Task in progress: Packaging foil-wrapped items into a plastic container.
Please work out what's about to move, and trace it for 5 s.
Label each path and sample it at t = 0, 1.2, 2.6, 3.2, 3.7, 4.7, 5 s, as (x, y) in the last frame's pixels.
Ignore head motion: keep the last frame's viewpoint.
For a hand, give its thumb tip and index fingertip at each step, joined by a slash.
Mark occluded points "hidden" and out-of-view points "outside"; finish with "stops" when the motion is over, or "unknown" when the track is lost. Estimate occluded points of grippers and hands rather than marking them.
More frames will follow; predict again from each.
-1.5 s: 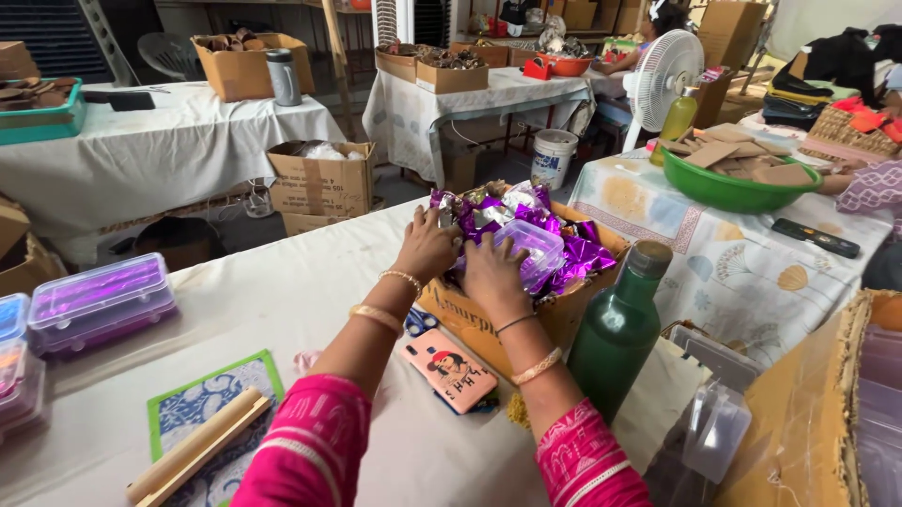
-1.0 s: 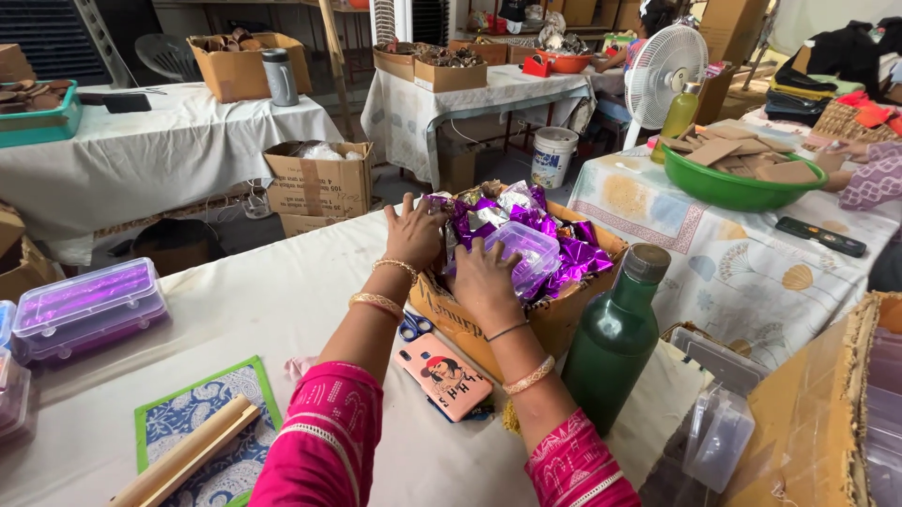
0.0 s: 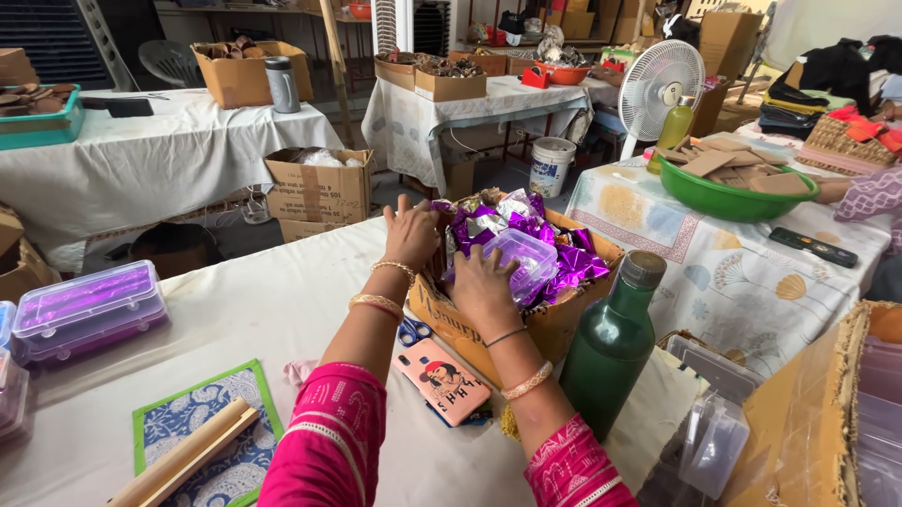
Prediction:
copper and silver foil sheet: hidden (446, 204) (218, 440) outside (179, 504) (172, 468) (171, 501)
long wooden block: (183, 456) (183, 456) (183, 456) (183, 456) (183, 456) (183, 456) (202, 436)
left hand: (434, 235)/(442, 219) (438, 217)/(442, 196) (131, 397)/(140, 377) (120, 421)/(116, 397) (110, 408)/(88, 392) (113, 448)/(114, 390) (116, 450)/(138, 401)
right hand: (453, 285)/(464, 264) (454, 285)/(464, 263) (358, 259)/(368, 252) (191, 433)/(188, 386) (198, 440)/(190, 410) (170, 379)/(170, 357) (157, 444)/(157, 391)

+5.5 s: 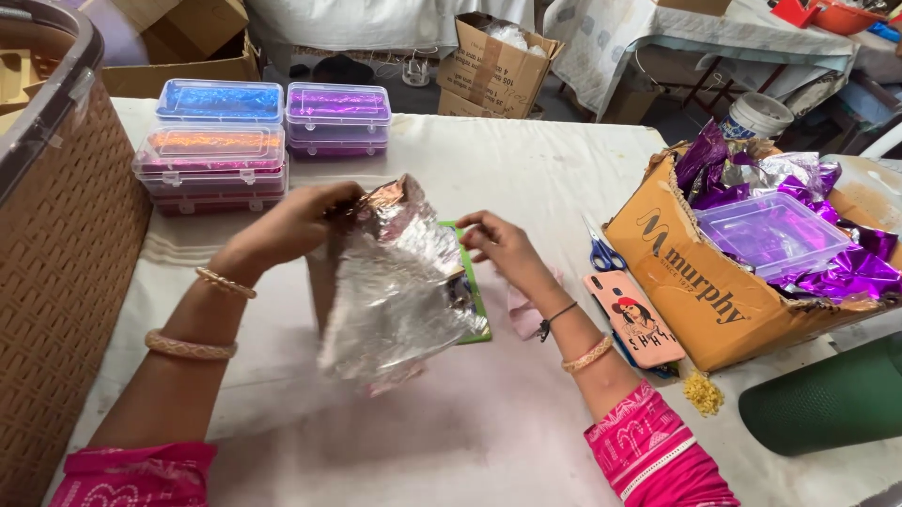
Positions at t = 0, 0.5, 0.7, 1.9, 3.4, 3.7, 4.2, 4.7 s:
copper and silver foil sheet: (395, 284) (403, 300) (421, 308) (431, 315) (422, 311) (422, 311) (417, 308) (416, 271)
long wooden block: (430, 257) (451, 239) (458, 233) (424, 287) (424, 292) (424, 294) (412, 293) hidden
left hand: (350, 225)/(367, 206) (374, 239)/(388, 222) (386, 246)/(398, 225) (408, 284)/(396, 262) (390, 297)/(387, 281) (384, 307)/(386, 282) (389, 306)/(388, 281) (383, 290)/(392, 274)
right hand: (463, 238)/(455, 228) (458, 294)/(448, 261) (472, 255)/(487, 251) (459, 292)/(447, 266) (456, 313)/(447, 277) (455, 314)/(447, 279) (450, 372)/(446, 322) (444, 280)/(449, 268)

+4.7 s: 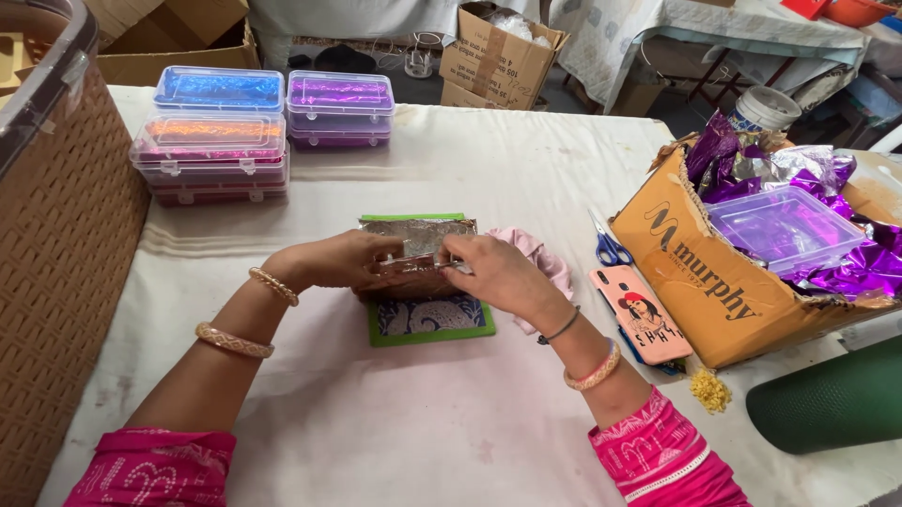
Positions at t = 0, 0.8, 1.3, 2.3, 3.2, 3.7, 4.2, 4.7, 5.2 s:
left hand: (382, 282)/(392, 267) (380, 283)/(392, 263) (380, 283)/(385, 268) (376, 291)/(401, 246) (373, 294)/(399, 261) (378, 293)/(403, 254) (374, 291)/(393, 267) (373, 290)/(380, 279) (368, 277)/(375, 276)
right hand: (445, 273)/(450, 261) (461, 278)/(456, 234) (473, 260)/(469, 267) (467, 290)/(461, 273) (479, 289)/(473, 275) (476, 295)/(454, 271) (477, 298)/(452, 273) (476, 297)/(454, 272) (480, 282)/(469, 269)

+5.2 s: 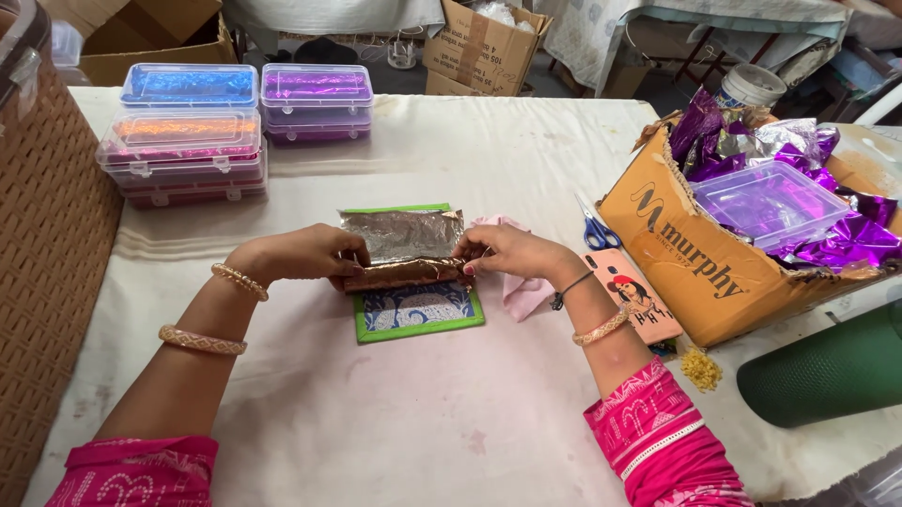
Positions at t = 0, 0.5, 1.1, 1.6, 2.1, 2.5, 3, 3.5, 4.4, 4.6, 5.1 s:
copper and silver foil sheet: (404, 253) (405, 253) (421, 246) (423, 245) (423, 244) (424, 248) (423, 253) (415, 257) (423, 263) stops
left hand: (355, 271)/(363, 270) (357, 262)/(360, 260) (396, 279)/(405, 252) (392, 264)/(404, 250) (390, 259)/(406, 247) (387, 253)/(396, 245) (395, 258)/(401, 255) (391, 247)/(385, 220) (389, 263)/(396, 258) (393, 285)/(393, 271) (384, 268)/(389, 260)
right hand: (469, 271)/(457, 259) (465, 266)/(455, 257) (463, 259)/(455, 252) (456, 244)/(460, 235) (451, 270)/(441, 246) (450, 262)/(443, 247) (451, 256)/(441, 248) (451, 248)/(441, 243) (453, 249)/(446, 242) (456, 250)/(448, 244) (456, 258)/(451, 248)

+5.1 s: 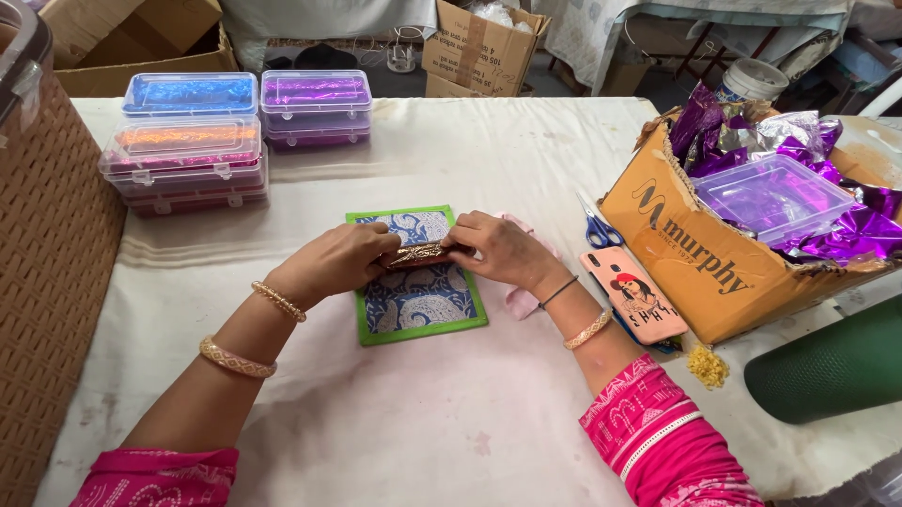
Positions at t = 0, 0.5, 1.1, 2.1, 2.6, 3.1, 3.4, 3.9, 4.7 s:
copper and silver foil sheet: (416, 255) (416, 244) (415, 233) (416, 226) (415, 225) (408, 231) stops
pink cloth: (521, 296) (521, 296) (521, 296) (521, 296) (521, 296) (521, 296) (523, 269) (511, 228) (513, 236)
left hand: (382, 268)/(387, 260) (377, 257)/(374, 244) (367, 237)/(367, 232) (363, 216)/(362, 211) (363, 215)/(361, 209) (348, 198)/(343, 199) (342, 192)/(338, 187) (394, 197)/(393, 189) outside
right hand: (454, 257)/(449, 246) (446, 243)/(449, 233) (447, 239)/(442, 215) (449, 230)/(445, 200) (445, 231)/(447, 197) (482, 197)/(488, 189) (502, 236)/(510, 214) (515, 230)/(508, 218) (511, 219)/(515, 199)

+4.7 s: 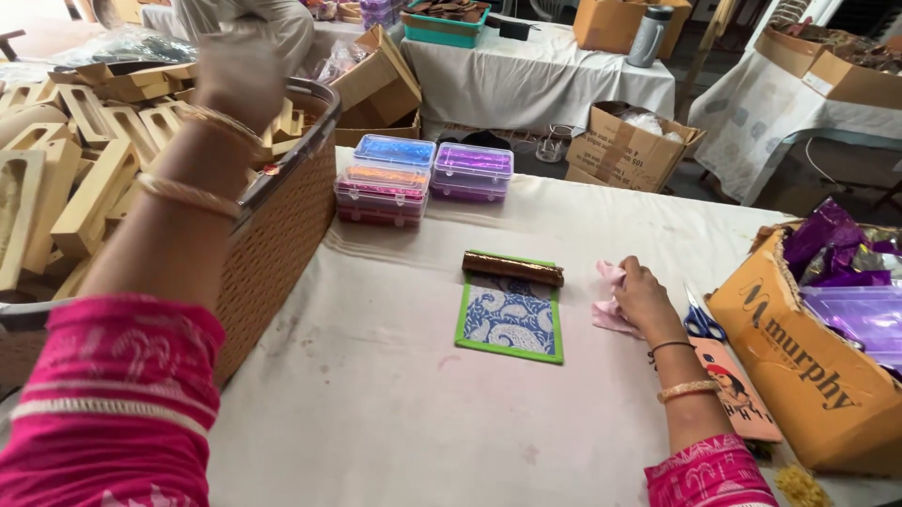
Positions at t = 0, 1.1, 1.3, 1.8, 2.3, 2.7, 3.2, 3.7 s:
pink cloth: (612, 300) (579, 258) (504, 273) (520, 308) (503, 305) (530, 278) (559, 298) (579, 312)
grooved wooden block: hidden (518, 305) (471, 297) (493, 310) (481, 309) (489, 305) (499, 300) (499, 306)
left hand: (283, 92)/(263, 87) (503, 293)/(490, 277) (482, 311)/(469, 293) (474, 323)/(464, 296) (473, 325)/(469, 296) (480, 332)/(482, 310) (472, 312)/(466, 290) (471, 290)/(468, 282)
right hand: (615, 287)/(623, 270) (576, 241)/(583, 228) (505, 287)/(499, 270) (534, 324)/(531, 321) (513, 322)/(508, 317) (478, 322)/(476, 289) (541, 315)/(538, 314) (572, 312)/(596, 329)

